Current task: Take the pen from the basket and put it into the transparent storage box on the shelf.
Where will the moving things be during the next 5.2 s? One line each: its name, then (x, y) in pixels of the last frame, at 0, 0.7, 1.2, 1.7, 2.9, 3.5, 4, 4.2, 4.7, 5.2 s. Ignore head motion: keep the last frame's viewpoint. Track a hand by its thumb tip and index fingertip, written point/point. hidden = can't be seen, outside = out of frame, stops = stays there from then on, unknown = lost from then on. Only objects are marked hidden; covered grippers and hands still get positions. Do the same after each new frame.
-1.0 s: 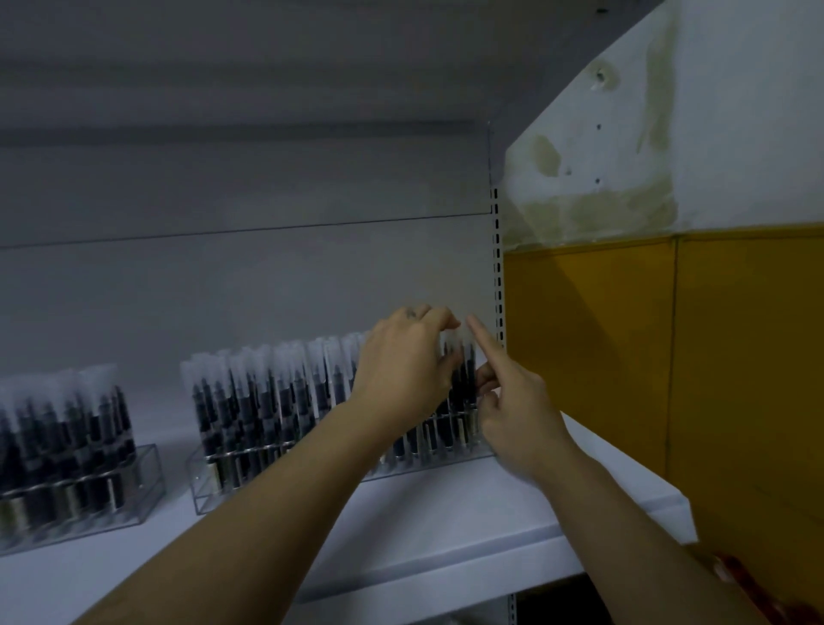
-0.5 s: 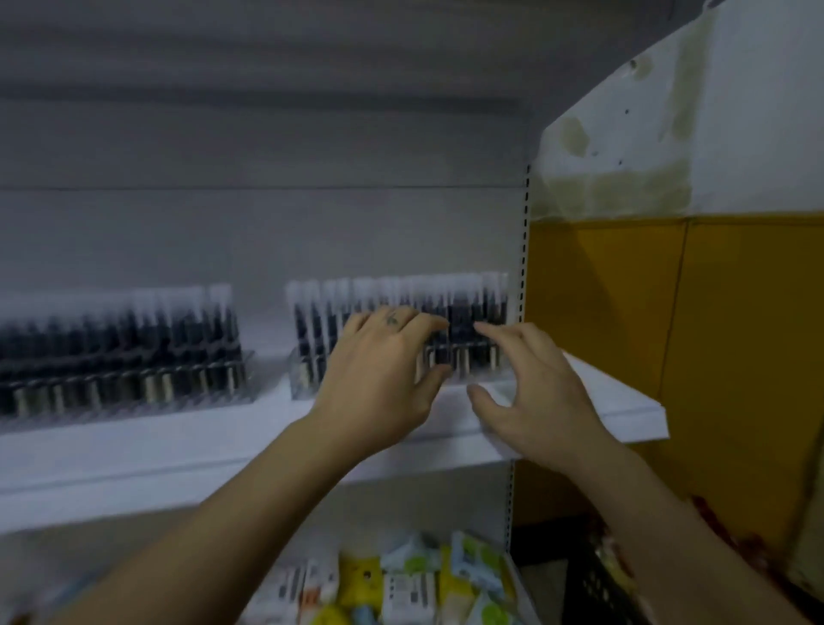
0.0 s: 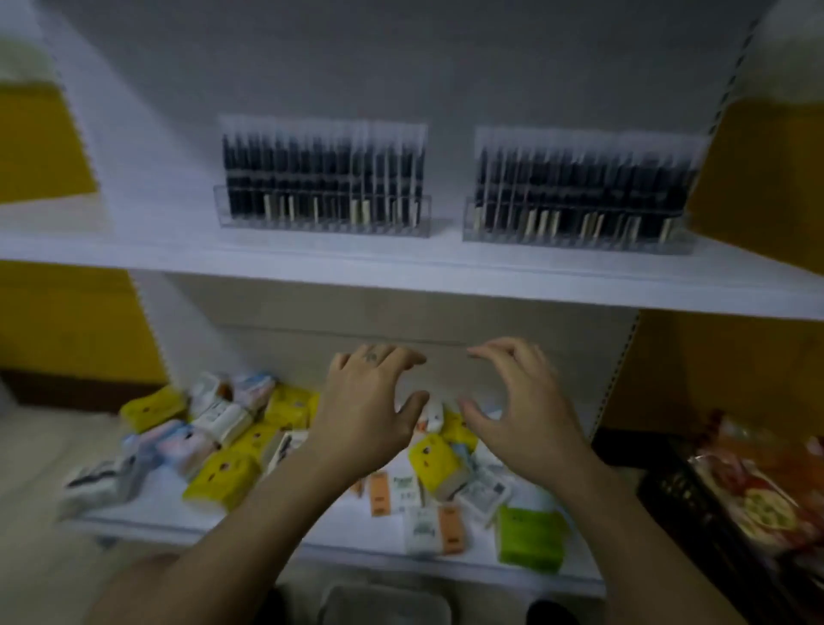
black pen with translucent cap: hidden outside outside outside (602, 394) (762, 181) (731, 148) (715, 149) (697, 182) (697, 182)
left hand: (427, 394)/(421, 367) (348, 596)/(338, 570) (345, 618)/(339, 604) (356, 617)/(350, 609) (630, 331)/(624, 315) (725, 133)/(739, 77) (620, 173)/(622, 112) (616, 178)/(622, 108) (613, 178)/(622, 105) (622, 168)/(629, 85)
right hand: (456, 395)/(464, 353) (376, 624)/(379, 624) unknown

